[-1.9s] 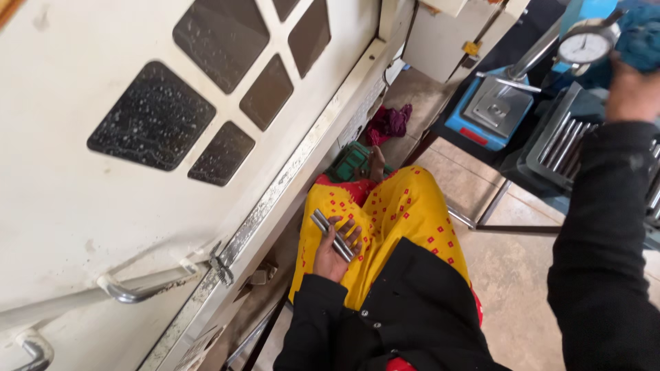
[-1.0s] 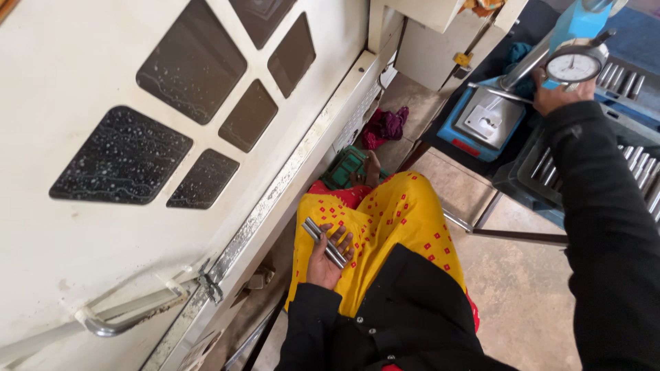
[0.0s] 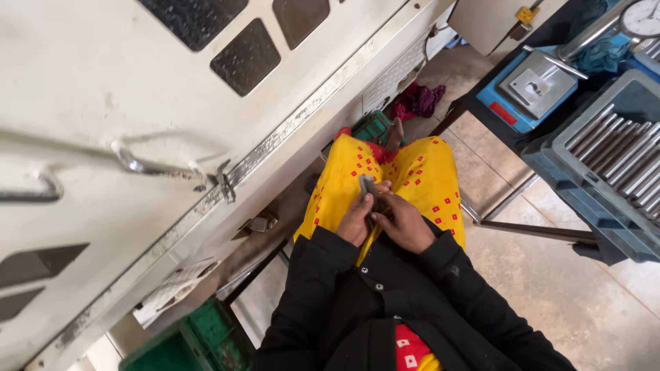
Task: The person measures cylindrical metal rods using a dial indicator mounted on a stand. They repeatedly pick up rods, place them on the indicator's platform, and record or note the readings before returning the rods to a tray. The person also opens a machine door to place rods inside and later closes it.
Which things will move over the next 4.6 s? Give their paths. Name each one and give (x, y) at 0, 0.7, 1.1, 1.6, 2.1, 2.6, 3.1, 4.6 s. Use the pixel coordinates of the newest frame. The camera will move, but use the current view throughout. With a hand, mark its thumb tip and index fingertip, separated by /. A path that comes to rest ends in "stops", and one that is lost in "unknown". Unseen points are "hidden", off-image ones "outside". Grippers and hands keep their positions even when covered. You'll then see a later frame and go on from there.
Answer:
steel rod with stepped tip: (365, 196) (276, 229) (236, 242) (237, 269) (137, 354) (218, 340) (87, 312) (23, 265)
steel rod with stepped tip: (371, 194) (280, 221) (239, 234) (241, 263) (298, 249) (207, 186) (178, 194) (148, 226)
cream sliding machine door with windows: (46, 253) (46, 253) (46, 253) (46, 253) (46, 253) (46, 253) (46, 253) outside
cream sliding machine door with windows: (191, 31) (191, 31) (191, 31) (191, 31) (191, 31) (191, 31) (162, 87) (127, 72)
left hand: (366, 193)/(382, 188) (263, 223)/(267, 210) (214, 234)/(207, 226) (243, 275)/(255, 255) (148, 349)/(151, 333) (206, 324)/(236, 305) (66, 285)/(49, 261) outside/(10, 209)
right hand: (377, 215)/(378, 201) (348, 248)/(336, 218) (335, 238)/(324, 232) (304, 271)/(293, 255) (266, 263)/(259, 256) (151, 185)/(141, 171) (153, 195)/(148, 176) (118, 243)/(136, 207)

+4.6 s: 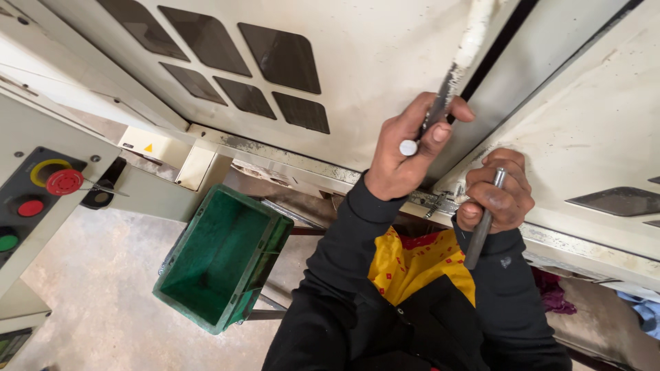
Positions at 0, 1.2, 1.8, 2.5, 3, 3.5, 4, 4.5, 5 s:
steel rod with stepped tip: (411, 147) (398, 147) (397, 147) (395, 149) (394, 151) stops
left hand: (449, 126)/(460, 118) (435, 119)/(445, 105) (435, 121)/(445, 105) (432, 122)/(442, 104) (431, 124)/(439, 104) stops
right hand: (467, 208)/(475, 190) (457, 197)/(469, 187) (457, 196)/(468, 187) (454, 196)/(464, 188) (454, 197)/(463, 188) (451, 199)/(462, 190) stops

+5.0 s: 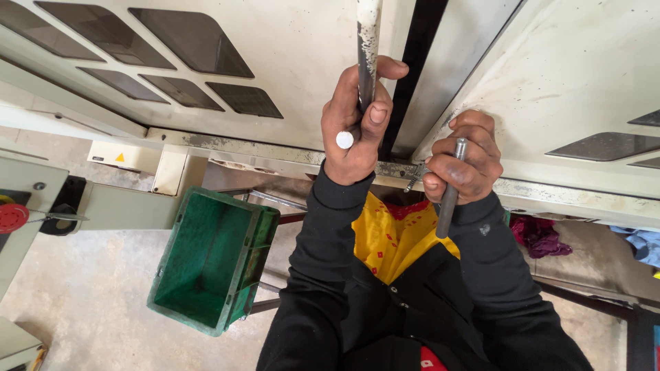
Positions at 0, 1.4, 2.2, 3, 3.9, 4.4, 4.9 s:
cream sliding machine door with windows: (596, 85) (603, 82) (611, 83) (618, 80) stops

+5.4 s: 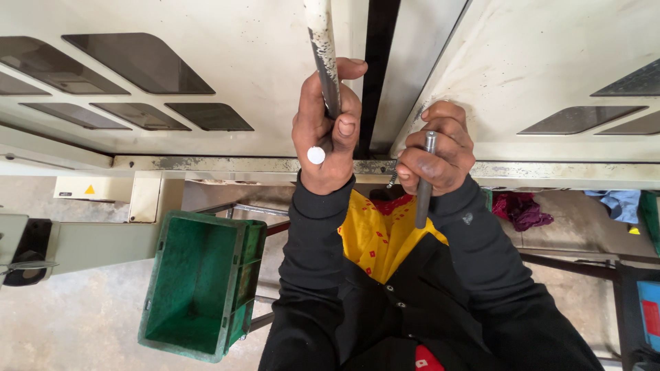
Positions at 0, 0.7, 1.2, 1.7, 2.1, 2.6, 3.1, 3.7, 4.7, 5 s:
steel rod with stepped tip: (321, 150) (320, 153) (317, 149) (329, 150) (329, 155) (326, 157) (326, 167) (316, 163) stops
cream sliding machine door with windows: (569, 59) (573, 61) (577, 61) (579, 58) (577, 58) (578, 56) (575, 53) (588, 55) stops
left hand: (350, 115)/(350, 74) (350, 116)/(347, 71) (349, 116)/(349, 73) (331, 139)/(332, 67) (313, 158)/(343, 72) (269, 154)/(330, 68) (334, 170)/(325, 65) (265, 154)/(325, 75) (263, 181)/(316, 73) (268, 176)/(314, 78)
right hand: (392, 167)/(405, 159) (390, 168)/(404, 160) (391, 169)/(405, 159) (390, 166)/(404, 160) (394, 175)/(403, 161) (377, 196)/(381, 146) (366, 179)/(386, 147) (383, 184)/(385, 151) (375, 172)/(381, 148) (375, 172)/(380, 148)

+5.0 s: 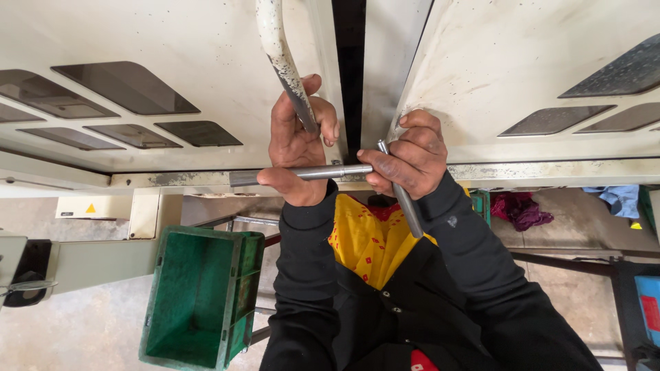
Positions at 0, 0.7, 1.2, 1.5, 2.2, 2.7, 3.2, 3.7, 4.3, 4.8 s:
left hand: (253, 184)/(293, 91) (250, 182)/(296, 88) (250, 182)/(298, 88) (290, 172)/(299, 81) (253, 166)/(300, 88) (249, 176)/(295, 91) (252, 176)/(294, 96) (249, 179)/(296, 91) (249, 174)/(297, 90) (243, 165)/(300, 89)

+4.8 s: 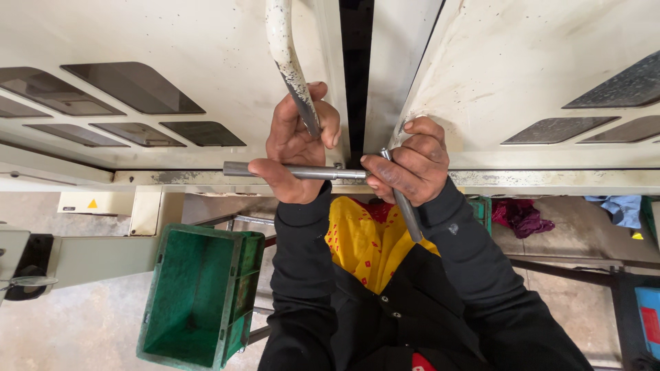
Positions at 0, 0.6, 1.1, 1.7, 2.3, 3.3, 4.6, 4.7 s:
cream sliding machine door with windows: (134, 89) (132, 92) (128, 98) (122, 102) (120, 98) (117, 93) stops
left hand: (245, 171)/(304, 96) (235, 160)/(310, 93) (238, 162)/(306, 95) (300, 145)/(298, 94) (306, 138)/(297, 91) (311, 137)/(297, 86) stops

